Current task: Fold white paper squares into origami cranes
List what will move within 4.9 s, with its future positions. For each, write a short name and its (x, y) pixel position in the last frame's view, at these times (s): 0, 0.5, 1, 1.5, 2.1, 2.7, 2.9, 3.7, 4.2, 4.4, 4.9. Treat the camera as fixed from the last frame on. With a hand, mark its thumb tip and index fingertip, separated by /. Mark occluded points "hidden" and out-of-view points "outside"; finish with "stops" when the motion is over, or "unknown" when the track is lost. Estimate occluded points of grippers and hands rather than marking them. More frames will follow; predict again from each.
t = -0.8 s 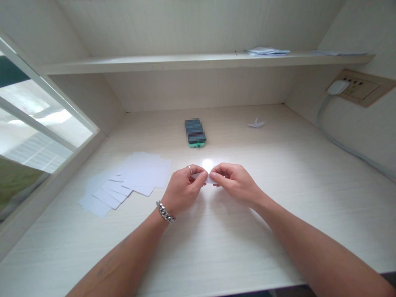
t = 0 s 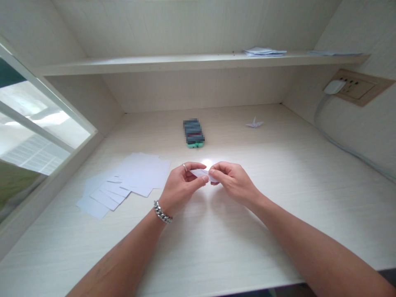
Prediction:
partly folded white paper crane: (204, 174) (205, 176) (208, 178) (206, 176) (206, 176) (208, 185) (209, 182) (204, 170) (206, 173) (207, 172) (207, 170)
left hand: (211, 177)/(206, 169) (209, 179)/(205, 169) (211, 182)/(207, 171) (207, 172)/(204, 174) (203, 172)/(201, 175) (206, 184)/(206, 189) (203, 179)/(203, 183) (208, 174)/(207, 178) (207, 176)/(210, 182) (208, 176)/(211, 176) (205, 173)/(202, 173)
right hand: (211, 172)/(211, 181) (210, 174)/(210, 183) (210, 174)/(212, 183) (212, 174)/(209, 178) (219, 174)/(217, 178) (214, 181)/(214, 185) (216, 176)/(216, 182) (209, 171)/(209, 172) (208, 175)/(210, 177) (208, 174)/(207, 175) (209, 174)/(207, 174)

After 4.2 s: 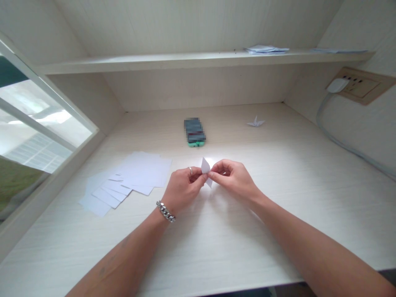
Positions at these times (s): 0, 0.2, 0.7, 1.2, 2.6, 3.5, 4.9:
partly folded white paper crane: (207, 172) (208, 171) (208, 169) (208, 169) (213, 163) (210, 167) (206, 175)
left hand: (208, 175)/(210, 181) (209, 175)/(212, 174) (206, 172)/(203, 172) (205, 172)/(203, 173) (207, 170)/(204, 166) (205, 170)/(207, 169) (212, 174)/(205, 174)
right hand: (209, 174)/(211, 176) (209, 173)/(208, 174) (210, 173)/(207, 173) (210, 173)/(207, 174) (212, 163)/(211, 166) (210, 168)/(210, 167) (207, 172)/(206, 172)

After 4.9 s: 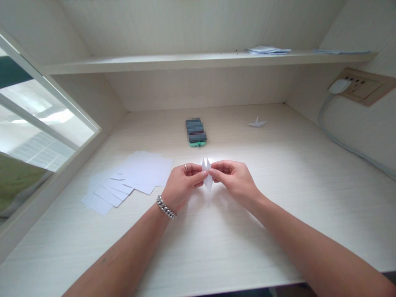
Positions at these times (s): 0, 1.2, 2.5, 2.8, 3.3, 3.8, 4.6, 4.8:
partly folded white paper crane: (207, 175) (207, 173) (210, 177) (211, 180) (211, 181) (213, 183) (214, 186) (214, 186)
left hand: (213, 173)/(207, 174) (212, 174)/(204, 175) (216, 175)/(211, 179) (219, 177)/(212, 183) (219, 178)/(212, 183) (221, 180)/(214, 184) (221, 182)/(218, 185) (220, 184)/(218, 186)
right hand: (208, 172)/(207, 171) (208, 178)/(204, 179) (209, 170)/(211, 176) (210, 169)/(210, 174) (211, 167)/(209, 172) (212, 166)/(211, 172) (208, 177)/(214, 182) (208, 177)/(215, 182)

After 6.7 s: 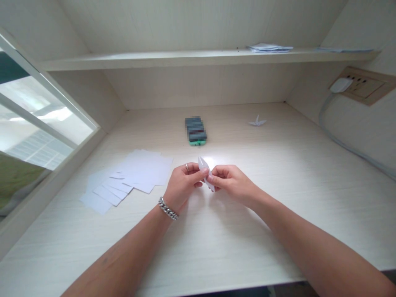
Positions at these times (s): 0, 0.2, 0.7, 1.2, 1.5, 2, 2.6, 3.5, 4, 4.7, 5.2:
partly folded white paper crane: (206, 173) (205, 174) (208, 176) (215, 169) (212, 176) (209, 171) (209, 166) (210, 171) stops
left hand: (211, 170)/(207, 174) (209, 168)/(204, 175) (210, 166)/(201, 174) (216, 178)/(211, 183) (218, 178)/(212, 184) (213, 172)/(210, 178) (210, 167)/(211, 166) (212, 176)/(207, 170) (211, 176)/(208, 174) (212, 175)/(207, 171) (212, 173)/(207, 171)
right hand: (206, 177)/(214, 187) (204, 177)/(211, 186) (206, 177)/(216, 187) (213, 168)/(214, 165) (214, 163)/(216, 163) (214, 162)/(214, 162) (208, 168)/(211, 167) (212, 174)/(212, 170) (212, 175)/(211, 171) (212, 175)/(210, 172) (212, 173)/(210, 168)

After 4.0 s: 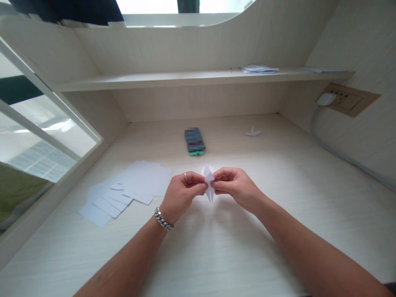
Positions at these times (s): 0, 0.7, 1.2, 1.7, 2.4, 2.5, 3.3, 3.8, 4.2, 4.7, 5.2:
partly folded white paper crane: (209, 183) (209, 183) (209, 182) (209, 183) (209, 184) (208, 182) (208, 181) (208, 181) (209, 181) (205, 179) (204, 174)
left hand: (210, 186)/(206, 184) (211, 185)/(206, 181) (211, 183)/(206, 181) (210, 183)/(205, 181) (207, 183)/(206, 181) (206, 180)/(204, 180) (209, 183)/(202, 178) (211, 183)/(201, 178) (211, 183)/(201, 178) (207, 179)/(194, 174) (206, 178)/(194, 172)
right hand: (210, 185)/(210, 182) (210, 185)/(208, 182) (210, 184)/(208, 179) (212, 185)/(209, 180) (211, 179)/(208, 180) (209, 183)/(207, 180) (206, 183)/(215, 180) (206, 183)/(213, 175) (208, 181)/(219, 174) (206, 180)/(212, 171) (204, 187)/(208, 175)

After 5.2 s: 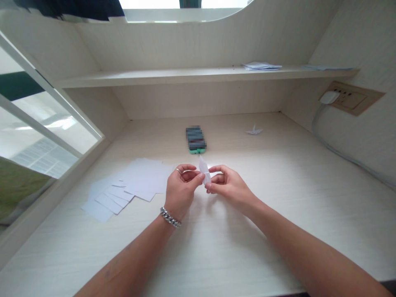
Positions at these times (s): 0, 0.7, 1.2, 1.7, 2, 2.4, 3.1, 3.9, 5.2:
partly folded white paper crane: (205, 172) (204, 176) (210, 175) (209, 182) (209, 178) (209, 177) (209, 179) (210, 187) (209, 182)
left hand: (207, 175)/(195, 170) (209, 175)/(200, 168) (209, 178)/(206, 170) (208, 182)/(211, 174) (208, 178)/(208, 177) (211, 181)/(209, 179) (213, 183)/(209, 180) (210, 184)/(210, 182) (209, 180)/(208, 180)
right hand: (205, 185)/(209, 172) (206, 178)/(209, 184) (211, 173)/(214, 180) (209, 179)/(213, 187) (209, 177)/(210, 181) (209, 180)/(208, 179) (209, 182)/(210, 180) (213, 176)/(212, 179) (209, 179)/(208, 180)

